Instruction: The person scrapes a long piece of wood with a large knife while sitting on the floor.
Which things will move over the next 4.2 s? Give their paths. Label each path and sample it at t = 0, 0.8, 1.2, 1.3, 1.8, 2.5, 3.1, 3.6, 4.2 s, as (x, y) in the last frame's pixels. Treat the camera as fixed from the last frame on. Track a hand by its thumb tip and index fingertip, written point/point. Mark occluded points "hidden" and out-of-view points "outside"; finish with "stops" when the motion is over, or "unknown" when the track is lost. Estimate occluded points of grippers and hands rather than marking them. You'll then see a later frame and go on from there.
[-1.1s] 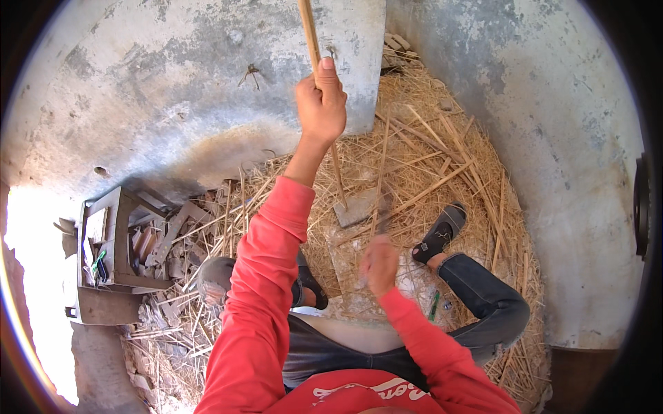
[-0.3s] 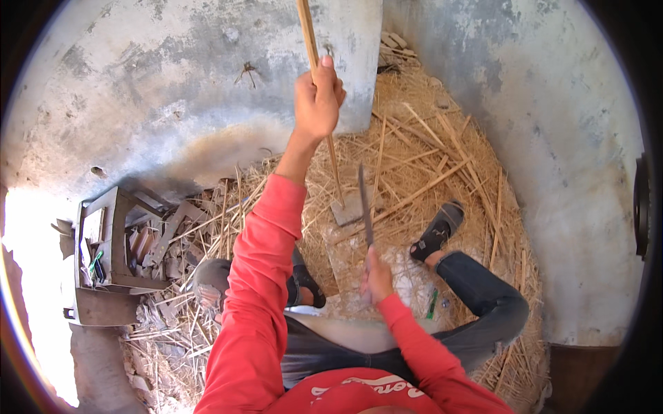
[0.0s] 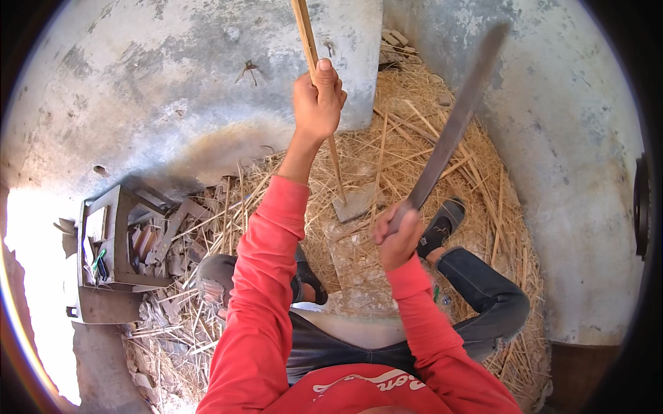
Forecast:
long wooden stick: (318, 88) (317, 88) (305, 93) (306, 93) (315, 92) (292, 98) (275, 100) (281, 96) (278, 104)
large knife: (451, 135) (363, 224) (387, 171) (412, 156) (369, 198) (381, 179) (356, 217) (354, 230) (352, 238)
left hand: (320, 57)/(329, 89) (311, 53)/(326, 90) (289, 54)/(309, 90) (290, 53)/(309, 88) (310, 53)/(317, 88) (284, 60)/(295, 94) (265, 69)/(280, 101) (276, 66)/(288, 99) (265, 72)/(282, 104)
right hand: (407, 212)/(386, 230) (368, 245)/(360, 263) (386, 211)/(376, 231) (391, 208)/(377, 226) (372, 230)/(367, 250) (377, 221)/(366, 242) (359, 246)/(359, 262) (359, 255)/(357, 272) (356, 266)/(353, 283)

